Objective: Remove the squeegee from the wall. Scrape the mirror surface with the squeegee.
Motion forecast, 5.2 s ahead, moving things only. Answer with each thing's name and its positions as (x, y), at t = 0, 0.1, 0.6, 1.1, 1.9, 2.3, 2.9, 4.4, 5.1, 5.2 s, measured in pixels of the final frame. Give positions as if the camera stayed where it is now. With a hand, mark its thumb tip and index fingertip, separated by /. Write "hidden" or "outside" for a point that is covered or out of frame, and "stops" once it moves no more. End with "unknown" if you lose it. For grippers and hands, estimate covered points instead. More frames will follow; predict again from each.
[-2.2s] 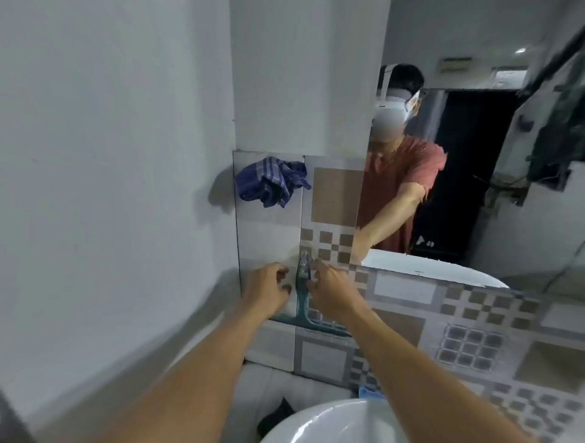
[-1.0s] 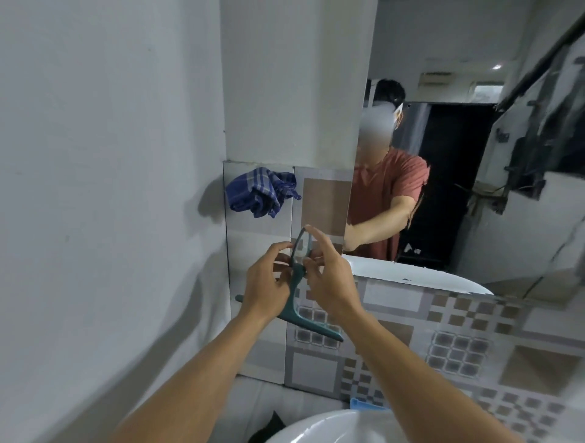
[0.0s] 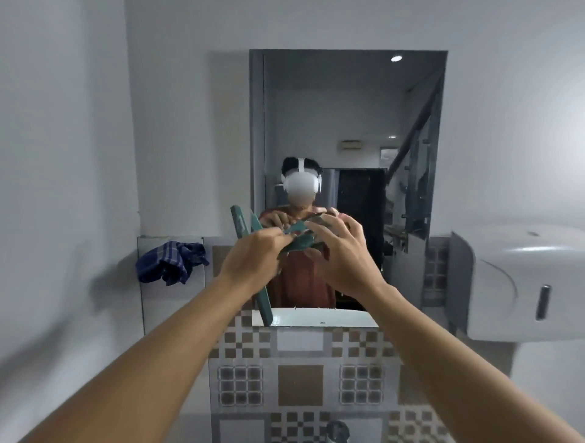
teal squeegee: (279, 247) (285, 228) (289, 140) (275, 110) (275, 107) (313, 102) (366, 102) (405, 132) (392, 159) (388, 163)
left hand: (276, 249)/(292, 237) (283, 232)/(300, 221) (293, 253)/(289, 249) (301, 229)/(288, 192) (302, 228)/(288, 190) (300, 234)/(288, 196) (298, 237)/(286, 198) (286, 258)/(280, 219) (286, 266)/(281, 224) (287, 266)/(280, 224)
right hand: (307, 250)/(308, 221) (315, 236)/(315, 212) (324, 155)/(318, 131) (312, 108)/(301, 97) (312, 108)/(302, 100) (352, 107)/(342, 96) (405, 118)/(396, 105) (398, 171)/(407, 155) (372, 200)/(392, 175) (364, 201)/(388, 176)

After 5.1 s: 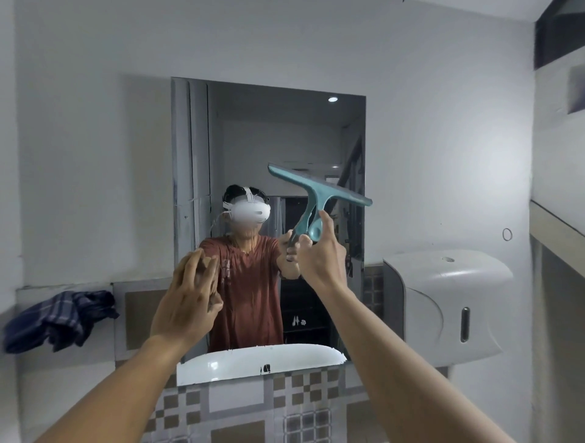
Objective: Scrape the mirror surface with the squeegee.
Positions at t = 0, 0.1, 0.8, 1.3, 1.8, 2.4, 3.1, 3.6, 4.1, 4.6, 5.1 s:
teal squeegee: (321, 193) (317, 196) (273, 200) (253, 198) (227, 200) (247, 213) (274, 213) (306, 214) (314, 224) (332, 240) (325, 255)
left hand: (217, 310)/(211, 262) (218, 310)/(210, 262) (218, 319)/(208, 266) (216, 323)/(206, 279) (212, 328)/(204, 277) (211, 328)/(205, 277) (210, 295)/(207, 271) (219, 234)/(216, 197) (218, 239)/(217, 199) stops
right hand: (305, 234)/(324, 208) (298, 235)/(320, 209) (243, 239)/(273, 216) (218, 237)/(251, 213) (233, 251)/(238, 234) (277, 238)/(271, 217) (313, 232)/(299, 213) (343, 242)/(330, 217) (342, 255)/(334, 232) (351, 277)/(347, 251) (314, 299)/(329, 265)

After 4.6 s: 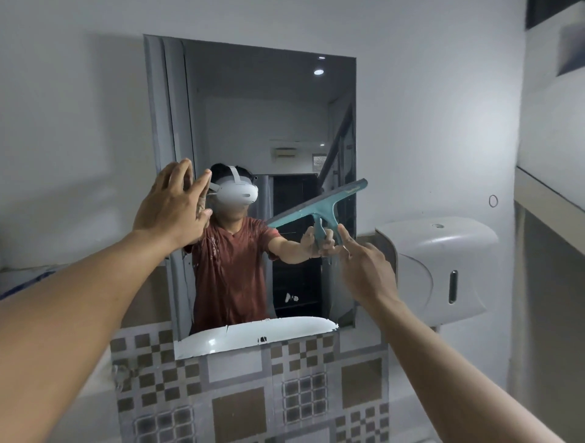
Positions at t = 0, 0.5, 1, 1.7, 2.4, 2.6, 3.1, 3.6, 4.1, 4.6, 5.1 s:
teal squeegee: (324, 209) (318, 225) (281, 248) (253, 254) (218, 256) (222, 259) (250, 259) (278, 254) (321, 259) (319, 277) (312, 298)
left hand: (208, 213)/(204, 172) (211, 214)/(207, 170) (190, 189)/(197, 161) (189, 190)/(192, 158) (186, 190)/(191, 159) (186, 190)/(191, 160) (195, 240)/(191, 206) (203, 258)/(198, 214) (205, 260)/(199, 215) (200, 251)/(196, 213) (202, 247)/(201, 208)
right hand: (345, 245)/(340, 220) (308, 268)/(322, 235) (247, 285)/(273, 256) (217, 297)/(246, 267) (222, 309)/(227, 272) (243, 305)/(235, 272) (290, 289)/(271, 263) (314, 285)/(299, 258) (339, 300)/(337, 266) (316, 328)/(327, 291) (299, 345)/(312, 303)

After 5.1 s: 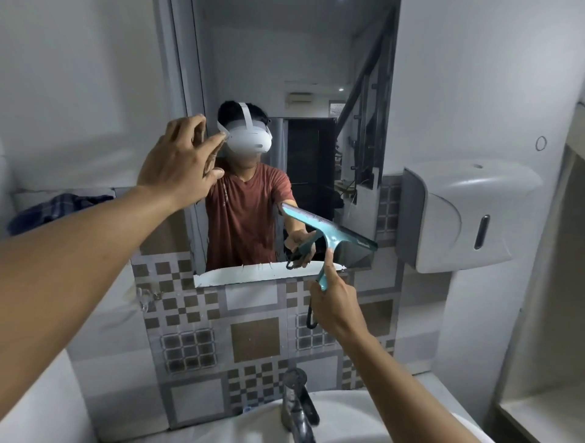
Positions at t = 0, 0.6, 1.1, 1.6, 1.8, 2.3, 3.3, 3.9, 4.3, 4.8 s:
teal squeegee: (332, 236) (301, 244) (276, 241) (248, 241) (252, 236) (274, 235) (336, 246) (327, 254) (308, 264) (256, 280)
left hand: (218, 177)/(216, 133) (208, 175)/(209, 129) (207, 173)/(208, 129) (207, 173)/(209, 128) (208, 173)/(211, 130) (217, 177)/(216, 135) stops
right hand: (316, 280)/(331, 241) (263, 269)/(299, 247) (244, 286)/(275, 249) (245, 296)/(255, 252) (272, 290)/(263, 246) (317, 274)/(292, 236) (344, 298)/(345, 253) (312, 304)/(328, 260) (274, 295)/(306, 267) (218, 330)/(251, 287)

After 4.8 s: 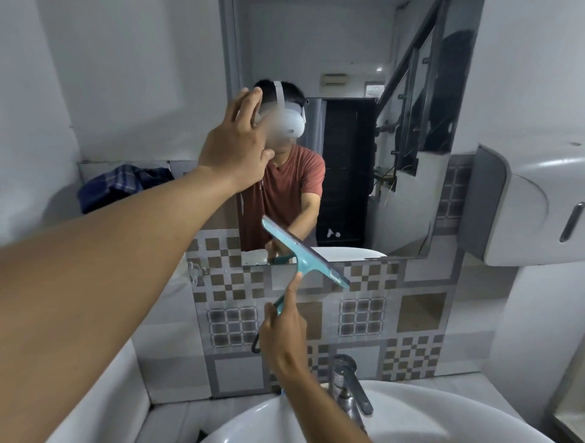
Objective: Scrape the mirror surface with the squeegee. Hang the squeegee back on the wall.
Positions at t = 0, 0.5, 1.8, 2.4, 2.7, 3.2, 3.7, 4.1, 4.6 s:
teal squeegee: (305, 261) (291, 275) (329, 293) (288, 324) (273, 342) (250, 352) (179, 365) (169, 358) (172, 318)
left hand: (268, 150)/(270, 106) (268, 147)/(271, 103) (341, 285)/(348, 267) (316, 300)/(323, 291) (311, 283)/(320, 260) (260, 266)/(263, 211) (197, 281)/(196, 230) (185, 302)/(183, 255) (181, 287)/(180, 246)
right hand: (266, 309)/(301, 268) (281, 336)/(295, 285) (365, 311)/(354, 291) (370, 279)/(364, 267) (344, 245)/(339, 234) (276, 234)/(277, 185) (215, 271)/(205, 232) (197, 292)/(191, 260) (198, 282)/(187, 249)

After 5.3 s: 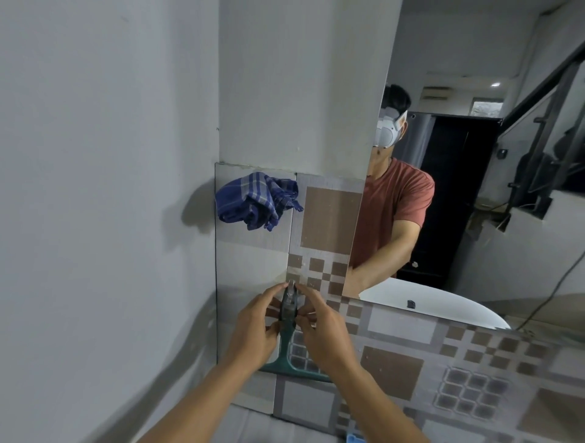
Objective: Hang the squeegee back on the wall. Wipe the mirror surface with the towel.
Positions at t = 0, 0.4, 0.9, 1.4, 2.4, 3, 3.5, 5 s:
teal squeegee: (283, 360) (297, 351) (297, 351) (297, 351) (297, 351) (297, 351) hidden hidden
blue plaid towel: (257, 200) (257, 200) (264, 201) (262, 198) (423, 195) (553, 113) outside outside
left hand: (285, 323)/(289, 283) (261, 270)/(272, 259) (247, 177)/(251, 170) (238, 169)/(247, 152) (438, 136)/(445, 130) (554, 15)/(576, 14) (450, 125)/(450, 65) (447, 125)/(444, 66)
right hand: (299, 317)/(297, 282) (300, 249)/(299, 235) (283, 178)/(282, 169) (291, 182)/(281, 191) (496, 155)/(532, 140) outside outside outside

